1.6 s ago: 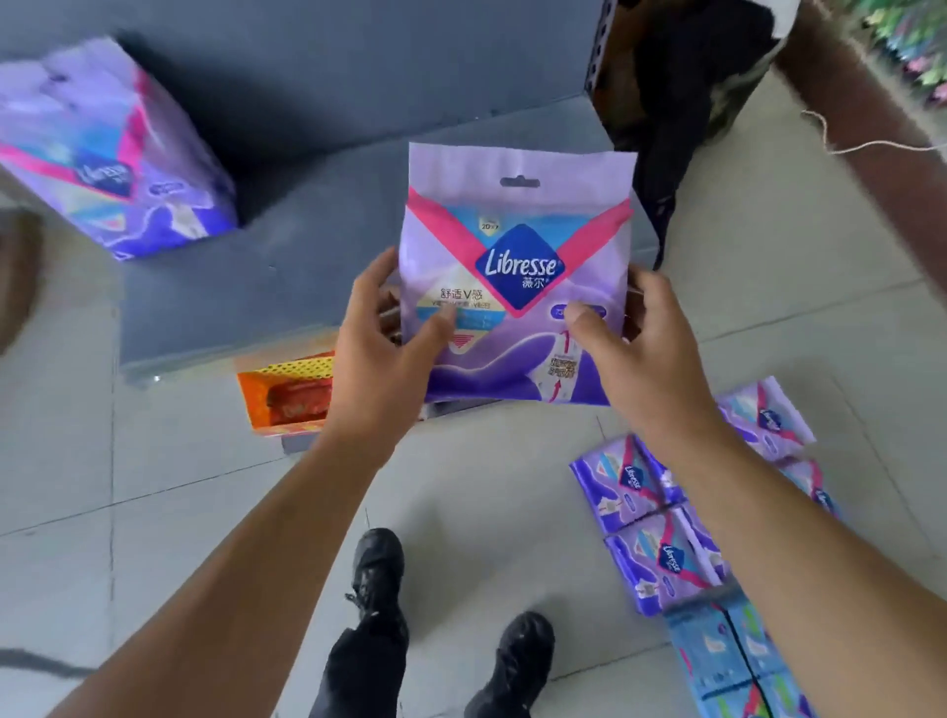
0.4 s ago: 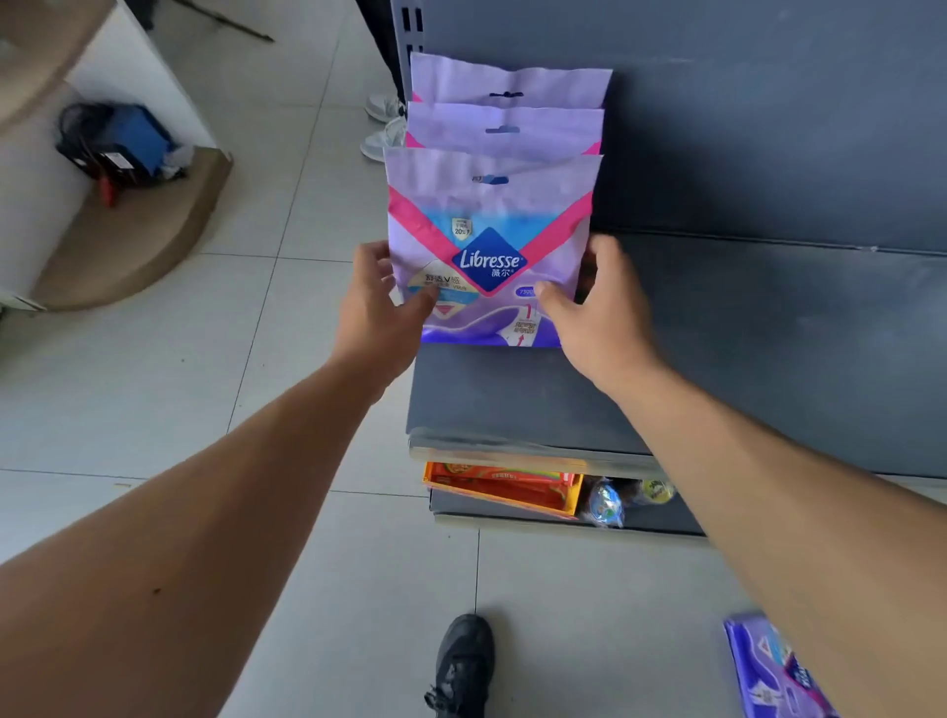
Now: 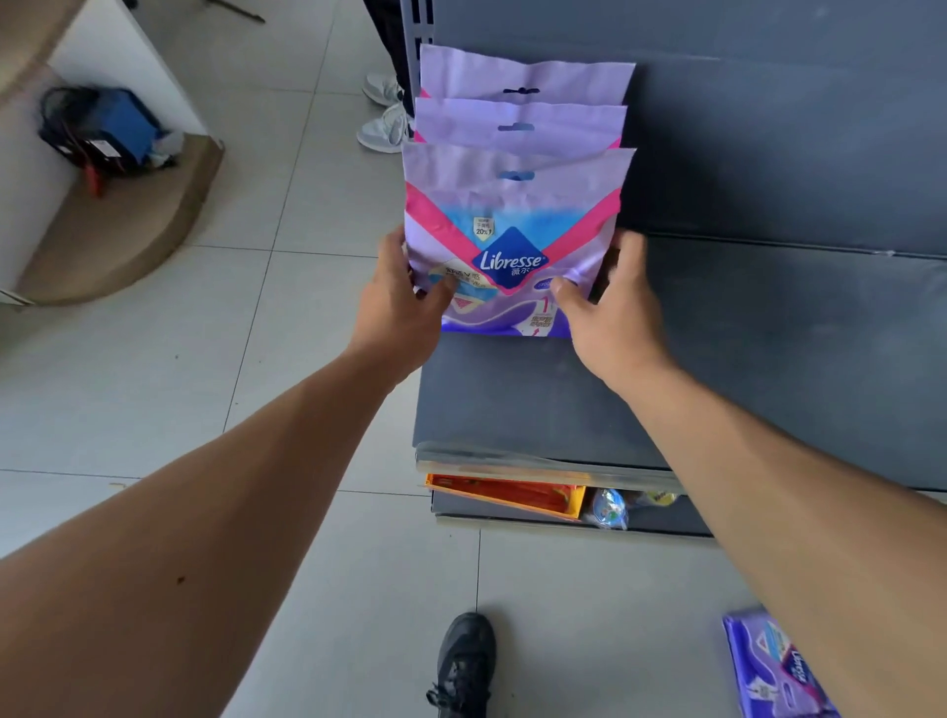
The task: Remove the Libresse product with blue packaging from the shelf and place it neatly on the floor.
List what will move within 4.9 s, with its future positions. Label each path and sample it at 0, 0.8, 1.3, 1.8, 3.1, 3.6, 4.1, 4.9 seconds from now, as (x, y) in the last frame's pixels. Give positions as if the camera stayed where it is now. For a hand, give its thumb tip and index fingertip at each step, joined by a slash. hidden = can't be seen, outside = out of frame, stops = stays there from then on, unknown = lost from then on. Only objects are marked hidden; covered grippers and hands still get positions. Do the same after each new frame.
purple Libresse pad pack: (512, 244) (514, 198) stops
purple Libresse pad pack: outside outside outside outside outside outside outside (751, 486)
left hand: (451, 274)/(427, 246) (484, 342)/(462, 279) outside outside outside outside outside (706, 535)/(623, 480)
right hand: (555, 278)/(593, 248) (634, 344)/(649, 295) outside outside outside outside outside (834, 534)/(875, 463)

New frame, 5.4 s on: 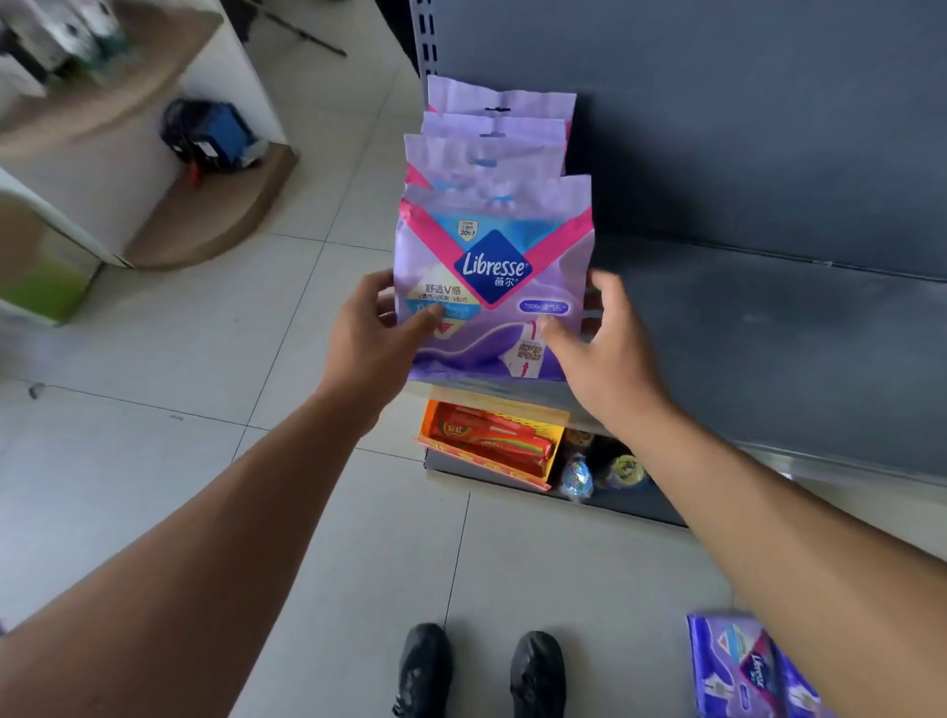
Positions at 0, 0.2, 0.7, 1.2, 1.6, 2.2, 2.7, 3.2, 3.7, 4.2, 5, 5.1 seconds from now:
purple Libresse pad pack: (493, 281) (469, 252) (459, 251) (468, 251) (471, 243) stops
left hand: (439, 299)/(413, 277) (427, 274)/(401, 251) (425, 276)/(403, 251) (433, 281)/(414, 252) (417, 289)/(384, 246) (627, 470)/(633, 431) outside outside outside outside outside outside
right hand: (538, 308)/(570, 277) (512, 280)/(545, 252) (506, 286)/(535, 265) (506, 287)/(536, 273) (519, 305)/(554, 279) (681, 512)/(710, 473) outside outside outside outside outside outside

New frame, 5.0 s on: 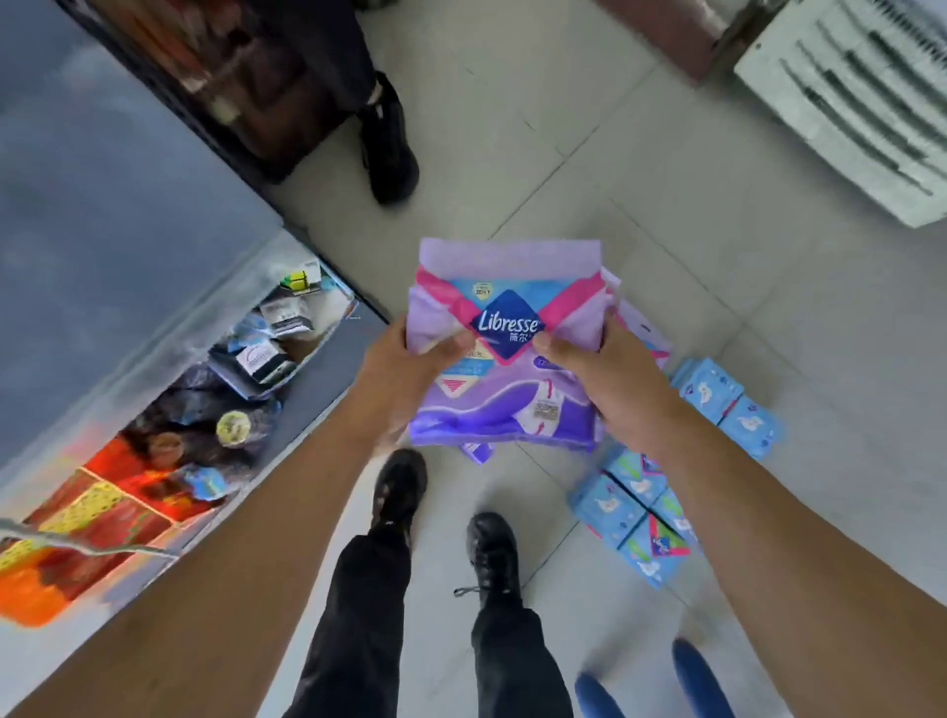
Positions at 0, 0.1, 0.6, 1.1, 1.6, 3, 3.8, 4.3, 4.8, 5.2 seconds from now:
purple Libresse pad pack: (506, 343) (455, 326) outside outside outside outside outside stops
purple Libresse pad pack: (476, 452) (476, 452) (476, 452) (476, 452) (476, 452) (476, 452) (476, 452) (476, 452) (476, 452) (477, 409)
left hand: (477, 345)/(471, 320) (409, 344)/(408, 316) outside outside outside outside outside (418, 474)/(408, 433) (457, 413)/(445, 392) (467, 398)/(451, 382)
right hand: (533, 342)/(539, 325) (479, 323)/(484, 304) outside outside outside outside (73, 673)/(81, 590) (468, 497)/(488, 449) (499, 436)/(521, 430) (493, 412)/(509, 414)

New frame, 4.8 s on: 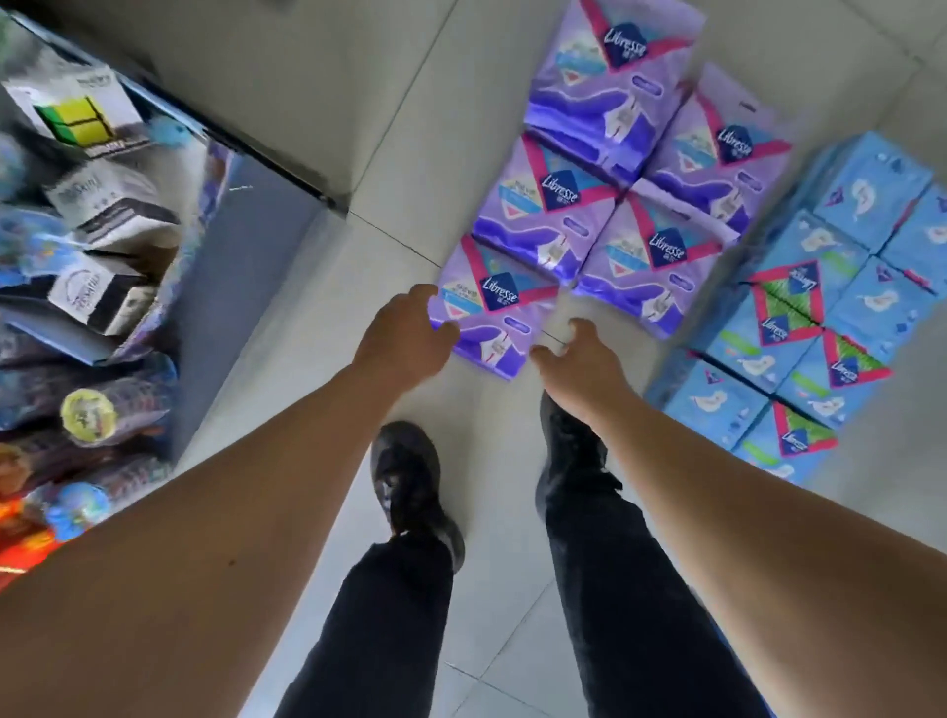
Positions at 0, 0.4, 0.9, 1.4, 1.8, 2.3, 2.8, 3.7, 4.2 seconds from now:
purple Libresse pad pack: (493, 305) (495, 306) (453, 265) hidden hidden hidden hidden hidden hidden
left hand: (458, 320)/(433, 288) (476, 291)/(448, 272) (380, 267)/(341, 249) unknown
right hand: (537, 346)/(571, 327) (520, 307)/(544, 304) (518, 243)/(565, 170) unknown

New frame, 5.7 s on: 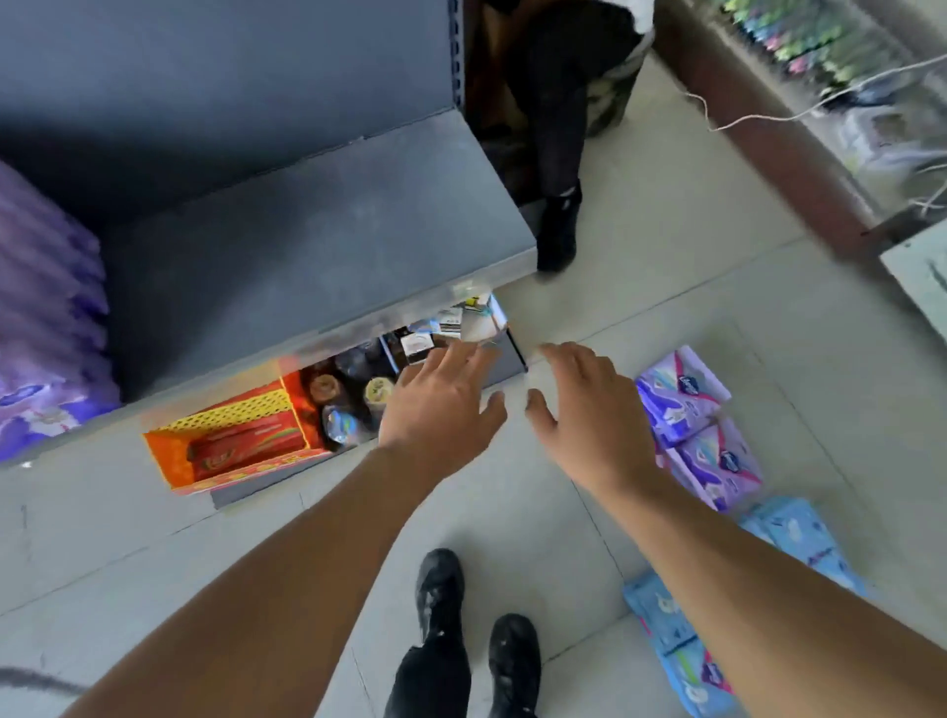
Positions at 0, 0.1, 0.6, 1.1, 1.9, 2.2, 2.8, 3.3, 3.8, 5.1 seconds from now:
purple Libresse pad pack: hidden (596, 435) (596, 435) (604, 444) (622, 417) (629, 396) (521, 301) (348, 299) (184, 217) (89, 179)
left hand: (499, 390)/(494, 348) (551, 394)/(551, 353) (662, 408)/(652, 382) (622, 403)/(613, 391) (631, 384)/(612, 375) (641, 344)/(618, 344) (490, 273)/(464, 241) (292, 309)/(251, 259) (107, 233)/(46, 218) (129, 273)/(87, 239)
right hand: (533, 396)/(543, 359) (585, 418)/(601, 385) (687, 453)/(707, 438) (641, 441)/(652, 447) (654, 420)/(669, 414) (676, 379)/(699, 368) (556, 281)/(592, 228) (372, 286)/(379, 204) (188, 203)/(217, 177) (185, 203)/(190, 162)

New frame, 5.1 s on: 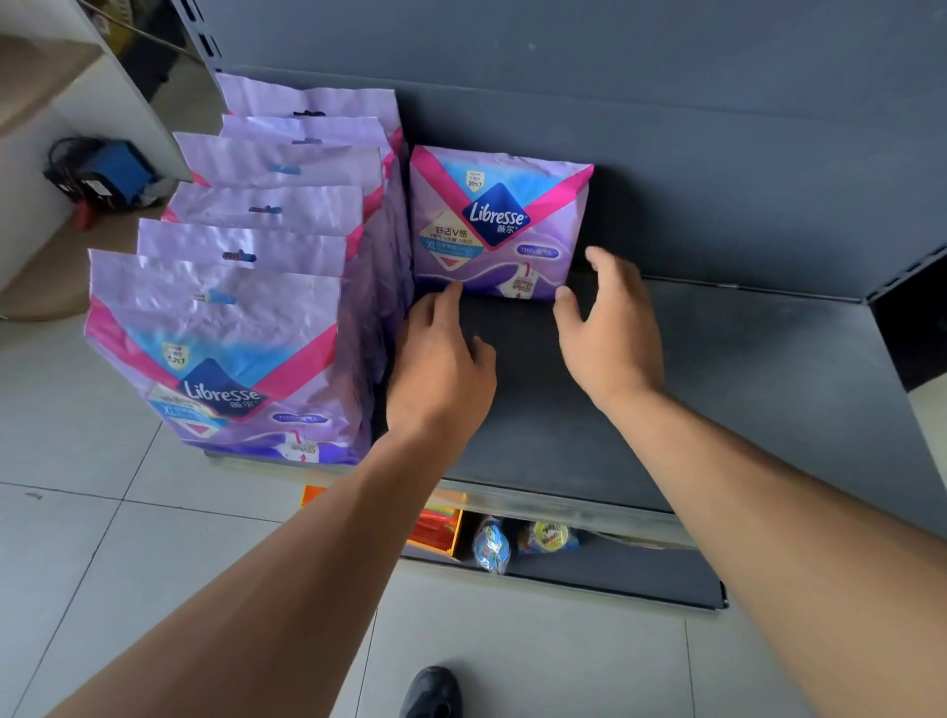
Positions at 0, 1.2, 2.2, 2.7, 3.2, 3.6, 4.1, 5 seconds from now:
purple Libresse pad pack: outside outside outside outside outside (712, 444) (534, 290) (489, 244)
left hand: (472, 333)/(453, 278) outside outside outside outside/(863, 518) (649, 450)/(591, 387) (475, 342)/(419, 282) (455, 351)/(407, 283)
right hand: (563, 287)/(591, 248) outside outside outside outside (776, 476)/(793, 428) (572, 314)/(612, 296) (515, 270)/(557, 246)

